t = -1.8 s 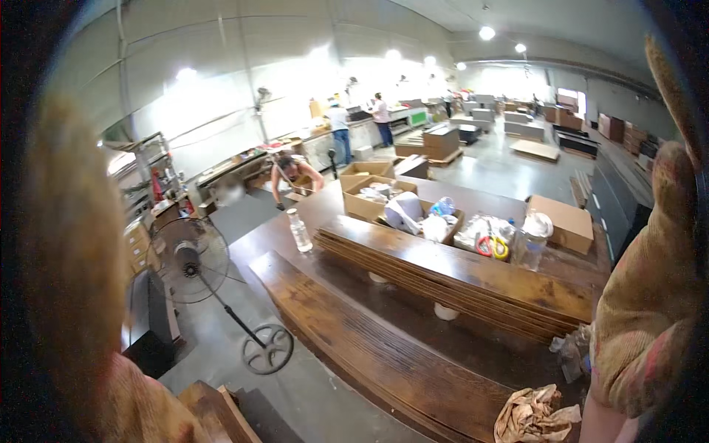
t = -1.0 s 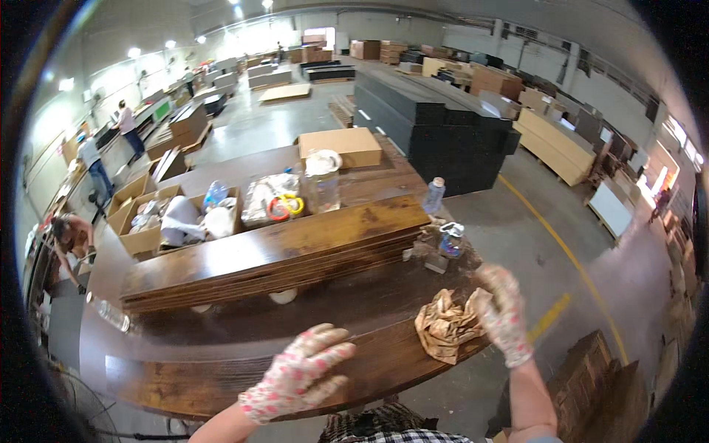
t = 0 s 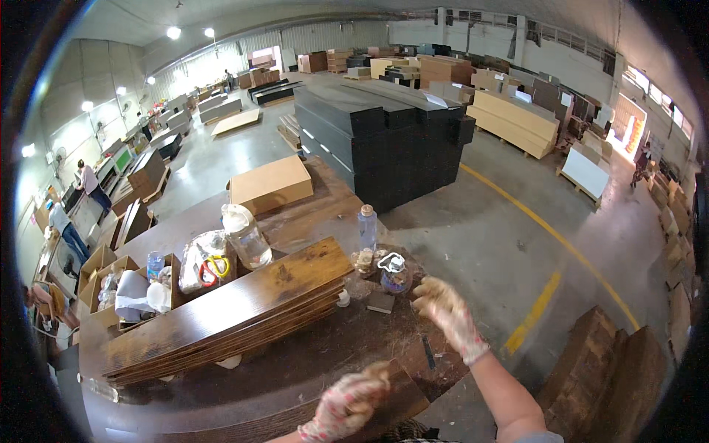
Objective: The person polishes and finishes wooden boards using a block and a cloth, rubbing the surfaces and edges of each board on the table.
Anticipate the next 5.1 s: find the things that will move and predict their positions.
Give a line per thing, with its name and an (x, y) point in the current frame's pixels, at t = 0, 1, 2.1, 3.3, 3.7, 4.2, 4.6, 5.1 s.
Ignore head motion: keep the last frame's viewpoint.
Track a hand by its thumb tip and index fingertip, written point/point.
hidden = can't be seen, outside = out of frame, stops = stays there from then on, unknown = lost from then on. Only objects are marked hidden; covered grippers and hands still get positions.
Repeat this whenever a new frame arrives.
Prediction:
crumpled tan stained cloth: (372, 384) (393, 415) (340, 404) (333, 406) (331, 406) (328, 404) (355, 395) (429, 396)
small pale sanding block: (364, 261) (368, 265) (432, 354) (422, 366) (424, 380) (441, 393) (465, 411) (472, 413)
left hand: (372, 401)/(382, 383) (399, 422)/(405, 410) (348, 441)/(351, 415) (339, 438)/(345, 415) (338, 438)/(343, 417) (334, 441)/(339, 417) (360, 423)/(370, 390) (417, 422)/(439, 402)
right hand: (424, 315)/(420, 287) (369, 261)/(368, 250) (440, 363)/(438, 336) (418, 368)/(418, 351) (429, 384)/(419, 368) (441, 401)/(438, 386) (465, 428)/(463, 400) (470, 428)/(480, 401)

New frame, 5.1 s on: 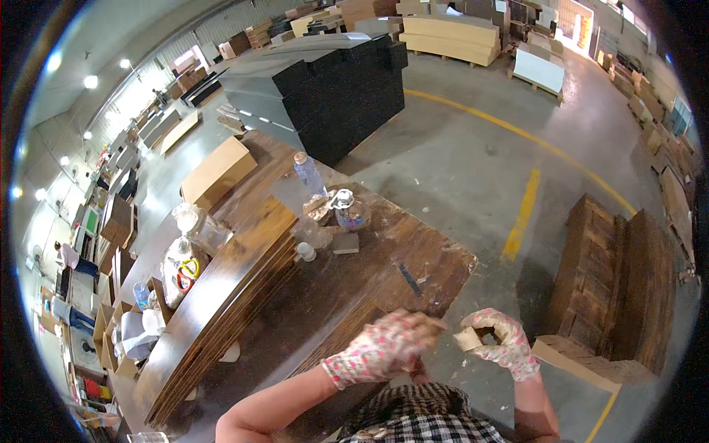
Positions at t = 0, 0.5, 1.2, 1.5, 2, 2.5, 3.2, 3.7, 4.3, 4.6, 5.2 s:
crumpled tan stained cloth: (419, 330) (403, 326) (315, 423) (306, 428) outside outside outside outside outside outside outside
small pale sanding block: (469, 339) (445, 336) (383, 395) (402, 362) (336, 422) outside outside outside (188, 439) (181, 442) outside
left hand: (416, 361)/(431, 334) (415, 351)/(428, 328) outside/(321, 431) outside/(312, 438) outside outside outside outside outside outside outside
right hand: (473, 356)/(474, 322) (445, 353)/(449, 321) (379, 401)/(376, 383) (399, 364)/(403, 347) (336, 432)/(335, 415) outside outside outside (182, 439)/(184, 432) outside/(177, 433) outside

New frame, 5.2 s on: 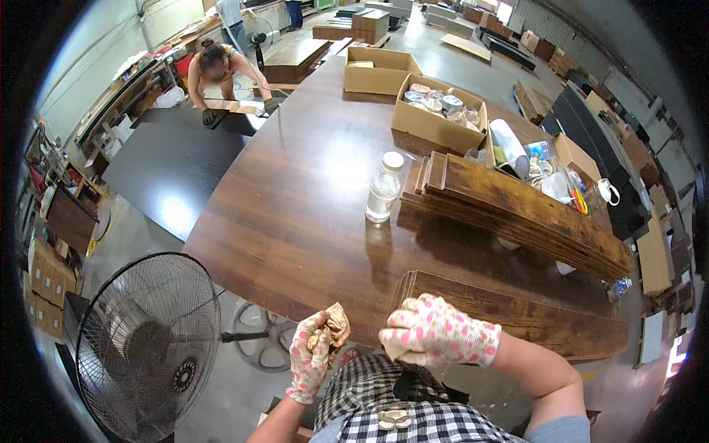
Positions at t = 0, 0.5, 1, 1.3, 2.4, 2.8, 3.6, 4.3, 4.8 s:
crumpled tan stained cloth: (331, 329) (349, 321) (375, 306) (373, 292) (544, 337) (561, 337) (592, 333) (549, 315) (372, 279)
small pale sanding block: (394, 346) (419, 263) (425, 277) (507, 286) (567, 313) (584, 315) (632, 316) (623, 323) (621, 323)
left hand: (327, 334)/(323, 315) (347, 330)/(344, 310) (372, 318)/(371, 298) (365, 303)/(364, 280) (536, 357)/(551, 334) (554, 350)/(566, 332) (586, 352)/(596, 334) (550, 326)/(554, 302) (387, 272)/(374, 257)
right hand: (402, 354)/(396, 341) (416, 272)/(418, 260) (421, 281)/(425, 271) (504, 287)/(506, 289) (568, 316)/(570, 314) (587, 317)/(588, 316) (631, 320)/(632, 314) (632, 326)/(629, 320) (629, 326)/(629, 319)

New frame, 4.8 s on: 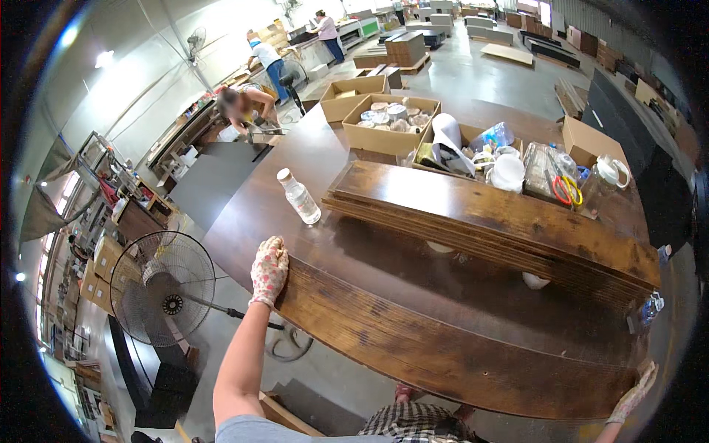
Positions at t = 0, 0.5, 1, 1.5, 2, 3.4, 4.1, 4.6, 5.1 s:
crumpled tan stained cloth: (275, 257) (277, 281) (481, 358) (608, 404) (608, 403) (261, 253) (227, 279) (433, 355) (306, 277)
small pale sanding block: (644, 367) (641, 366) (638, 365) (628, 356) (630, 355) (644, 356) hidden (632, 359) (610, 361)
long dark brown wooden board: (427, 354) (427, 354) (427, 354) (427, 354) (427, 354) (446, 368) (464, 390) (452, 363) (452, 363)
left hand: (285, 254)/(282, 243) (300, 283)/(299, 265) (472, 388)/(485, 353) (594, 426)/(613, 407) (591, 423)/(609, 406) (265, 250)/(260, 248) (226, 272)/(231, 259) (428, 359)/(430, 337) (314, 288)/(306, 271)

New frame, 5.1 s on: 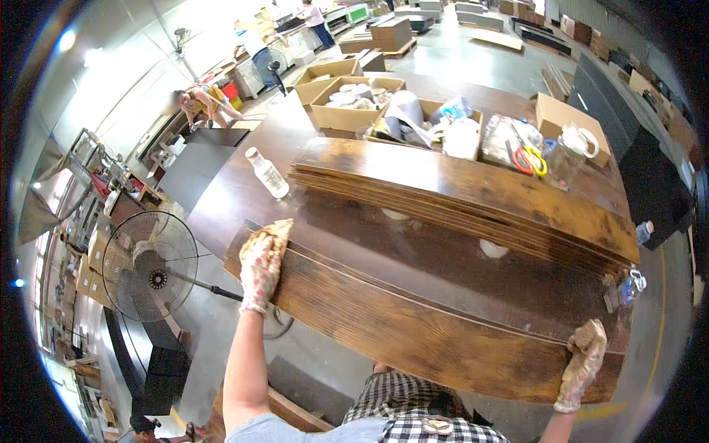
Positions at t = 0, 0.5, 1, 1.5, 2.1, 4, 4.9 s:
crumpled tan stained cloth: (269, 244) (270, 242) (324, 274) (333, 272) (317, 268) (359, 258) (334, 261)
small pale sanding block: (583, 337) (463, 240) (293, 227) (238, 258) (235, 262) (230, 249) (229, 253)
left hand: (276, 254)/(269, 239) (262, 247)/(267, 236) (334, 295)/(337, 278) (341, 292)/(346, 269) (334, 285)/(324, 254) (339, 272)/(354, 251) (319, 269)/(333, 248)
right hand: (598, 343)/(593, 322) (469, 245)/(464, 229) (292, 232)/(293, 214) (251, 263)/(235, 254) (245, 262)/(231, 249) (235, 249)/(228, 246) (234, 252)/(228, 250)

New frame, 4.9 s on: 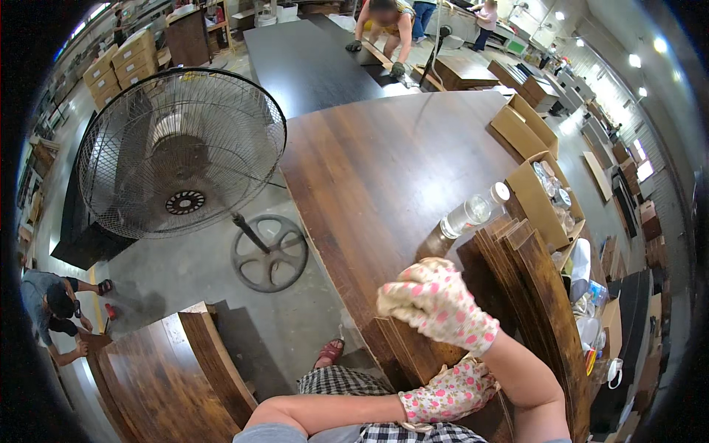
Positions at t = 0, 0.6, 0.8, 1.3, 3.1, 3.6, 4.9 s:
crumpled tan stained cloth: (476, 374) (482, 375) (475, 376) (481, 374) (466, 347) (439, 284) (452, 281)
small pale sanding block: (387, 303) (439, 270) (392, 299) (439, 270) (502, 315) (479, 331) (489, 331)
left hand: (446, 360)/(485, 363) (482, 404)/(492, 381) (474, 383)/(490, 376) (453, 363)/(490, 364) (456, 372)/(466, 348) (438, 317)/(440, 280) (451, 287)/(458, 271)
right hand: (397, 309)/(391, 302) (437, 283)/(440, 280) (394, 309)/(399, 304) (441, 273)/(443, 268) (505, 320)/(511, 304) (480, 341)/(495, 320) (498, 335)/(509, 315)

